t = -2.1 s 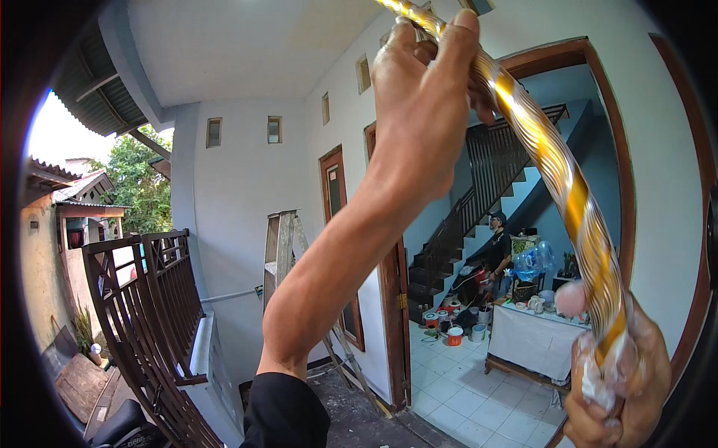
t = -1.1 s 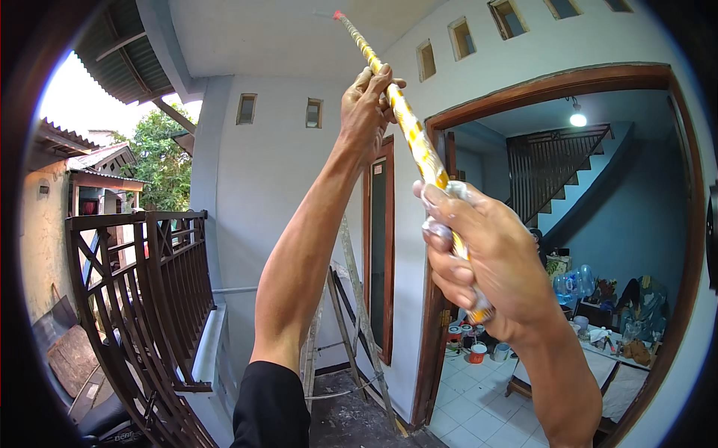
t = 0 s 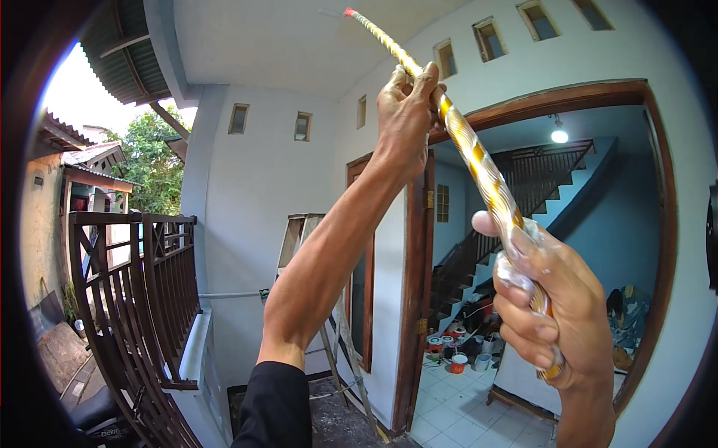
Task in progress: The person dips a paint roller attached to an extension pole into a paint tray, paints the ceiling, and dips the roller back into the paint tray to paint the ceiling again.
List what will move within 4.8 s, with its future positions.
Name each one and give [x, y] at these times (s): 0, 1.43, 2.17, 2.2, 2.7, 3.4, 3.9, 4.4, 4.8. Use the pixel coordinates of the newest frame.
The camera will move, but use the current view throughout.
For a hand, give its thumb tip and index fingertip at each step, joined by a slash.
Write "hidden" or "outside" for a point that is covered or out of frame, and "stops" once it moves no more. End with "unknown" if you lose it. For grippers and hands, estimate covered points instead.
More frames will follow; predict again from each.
paint roller on gold extension pole: [449, 114] [410, 118] [521, 91] [539, 91] [689, 117] [444, 353] outside outside outside
left hand: [435, 67]/[436, 77] [396, 78]/[398, 82] [485, 46]/[483, 57] [503, 41]/[500, 52] unknown
right hand: [527, 232]/[483, 227] [453, 184]/[427, 188] [625, 236]/[566, 223] [648, 241]/[588, 227] unknown

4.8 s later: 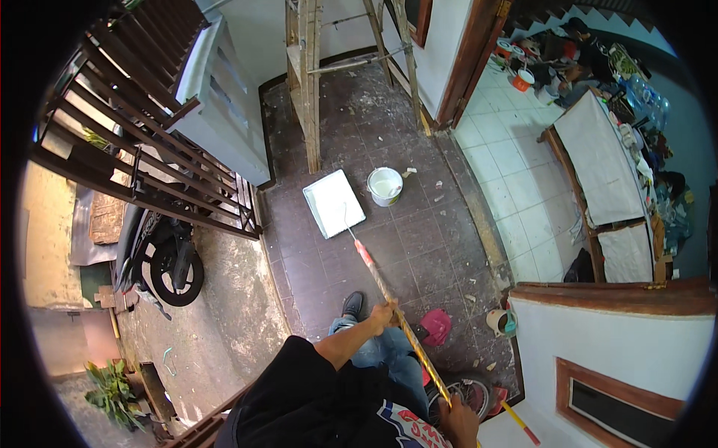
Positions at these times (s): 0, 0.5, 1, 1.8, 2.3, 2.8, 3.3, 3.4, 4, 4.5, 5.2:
paint roller on gold extension pole: [393, 308] [363, 288] [364, 294] [366, 296] [378, 320] [361, 308] [371, 325] [371, 327] [354, 306] [385, 329] [382, 308]
left hand: [396, 298]/[400, 307] [363, 262]/[366, 271] [370, 282]/[372, 290] [372, 286]/[374, 296] [391, 323]/[393, 331] [363, 290]/[365, 299] [378, 321]/[381, 330] [376, 322]/[379, 332] [357, 288]/[358, 300] [390, 320]/[391, 331] [384, 295]/[386, 305]
right hand: [443, 402]/[455, 396] [388, 364]/[400, 369] [400, 389]/[412, 396] [401, 395]/[413, 401] [424, 433]/[434, 430] [389, 398]/[400, 406] [411, 437]/[422, 435] [407, 438]/[419, 435] [381, 401]/[394, 405] [417, 434]/[428, 434] [419, 408]/[431, 415]

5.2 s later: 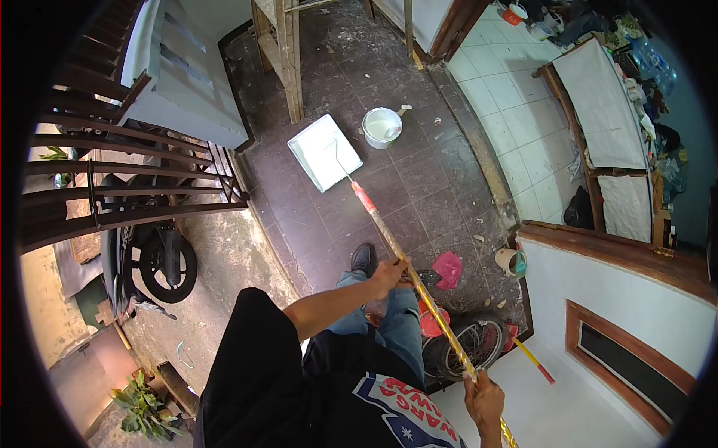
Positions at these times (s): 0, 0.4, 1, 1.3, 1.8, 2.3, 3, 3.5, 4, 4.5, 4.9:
paint roller on gold extension pole: [413, 276] [422, 287] [414, 269] [395, 242] [458, 2] hidden hidden hidden hidden hidden hidden
left hand: [410, 258]/[411, 267] [420, 272]/[420, 280] [432, 274]/[432, 280] [452, 288]/[451, 289] [584, 254]/[567, 219] unknown
right hand: [468, 377]/[478, 381] [473, 385]/[482, 387] [492, 383]/[499, 379] [503, 380]/[511, 379] [525, 332]/[521, 316] [601, 337]/[591, 324] unknown

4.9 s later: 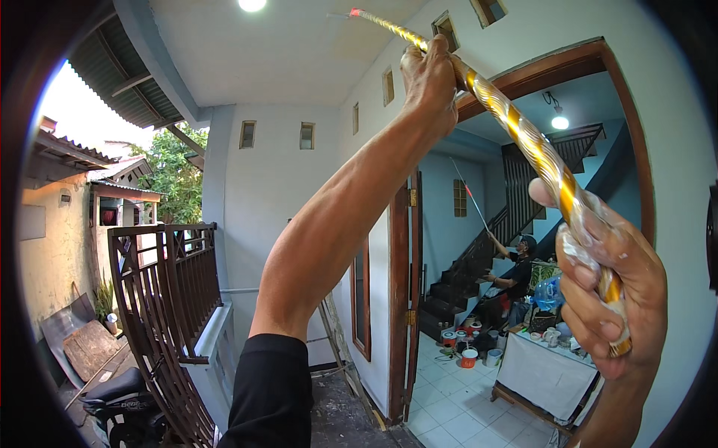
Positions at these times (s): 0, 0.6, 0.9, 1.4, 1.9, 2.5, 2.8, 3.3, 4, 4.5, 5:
paint roller on gold extension pole: [484, 91] [490, 117] [404, 137] [352, 155] [395, 141] [472, 109] [399, 130] [358, 151] [346, 157] [419, 140] [497, 144]
left hand: [442, 36]/[442, 49] [461, 60]/[457, 72] [396, 90]/[396, 100] [351, 116]/[352, 123] [383, 86]/[384, 94] [444, 45]/[450, 58] [393, 65]/[400, 78] [362, 103]/[363, 111] [344, 112]/[347, 118] [404, 83]/[407, 90] [476, 81]/[471, 88]
right hand: [604, 211]/[549, 194] [599, 310]/[556, 272] [448, 255]/[432, 234] [361, 215]/[361, 213] [427, 236]/[415, 220] [587, 392]/[554, 333] [440, 379]/[465, 305] [363, 242]/[367, 230] [345, 206]/[348, 209] [476, 265]/[454, 237] [582, 348]/[563, 294]

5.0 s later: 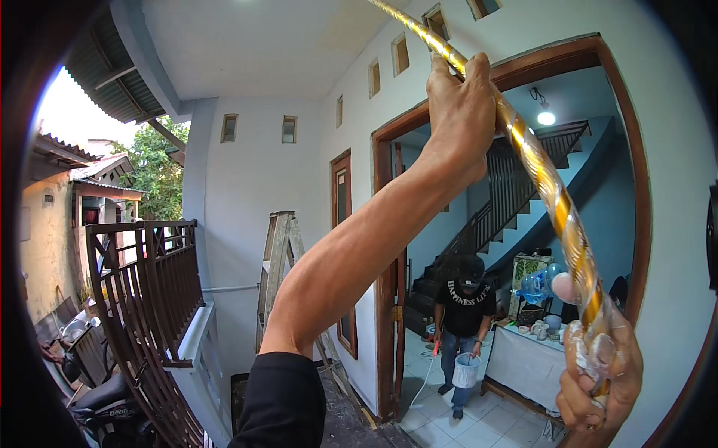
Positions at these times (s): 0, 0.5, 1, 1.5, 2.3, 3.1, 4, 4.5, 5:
paint roller on gold extension pole: [510, 121] [374, 146] [313, 159] [315, 151] [459, 117] [317, 152] [330, 145] [444, 99] [474, 170]
left hand: [484, 58]/[476, 68] [371, 99]/[370, 107] [315, 119]/[317, 124] [316, 109]/[317, 114] [432, 51]/[435, 64] [317, 105]/[320, 114] [326, 99]/[327, 105] [414, 39]/[414, 49] [449, 122]/[448, 126]
right hand: [609, 333]/[578, 280] [404, 256]/[396, 234] [314, 218]/[314, 209] [316, 207]/[317, 203] [555, 345]/[541, 279] [324, 233]/[326, 220] [348, 222]/[346, 208] [561, 305]/[509, 265] [552, 341]/[519, 320]

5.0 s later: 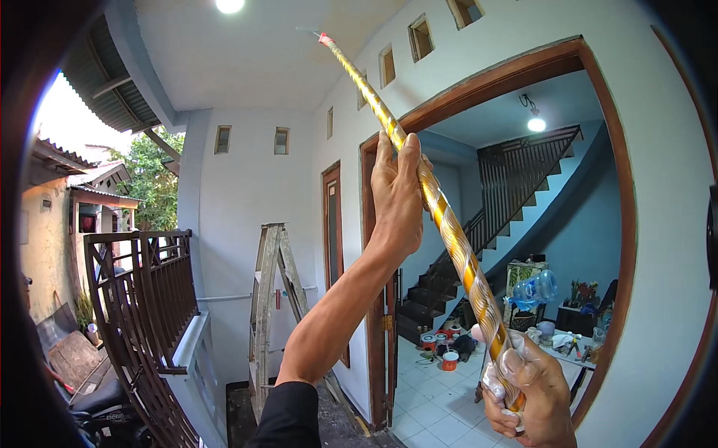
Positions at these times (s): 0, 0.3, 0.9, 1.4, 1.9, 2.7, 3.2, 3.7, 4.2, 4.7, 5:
paint roller on gold extension pole: [430, 188] [437, 185] [464, 154] [442, 161] [371, 171] [347, 165] [436, 138] [541, 115] [431, 153] [331, 177] [317, 176]
left hand: [411, 139]/[413, 143] [424, 137]/[425, 142] [447, 101]/[445, 112] [430, 105]/[424, 109] [369, 130]/[367, 132] [345, 128]/[343, 131] [412, 78]/[407, 82] [503, 50]/[491, 54] [417, 94]/[405, 88] [331, 139]/[330, 141] [318, 145]/[317, 148]
right hand: [507, 358]/[477, 334] [503, 333]/[476, 320] [543, 292]/[509, 286] [482, 287]/[473, 263] [387, 238]/[387, 229] [355, 213]/[355, 211] [491, 231]/[470, 221] [632, 284]/[596, 252] [488, 272]/[469, 250] [339, 230]/[339, 221] [319, 216]/[323, 217]

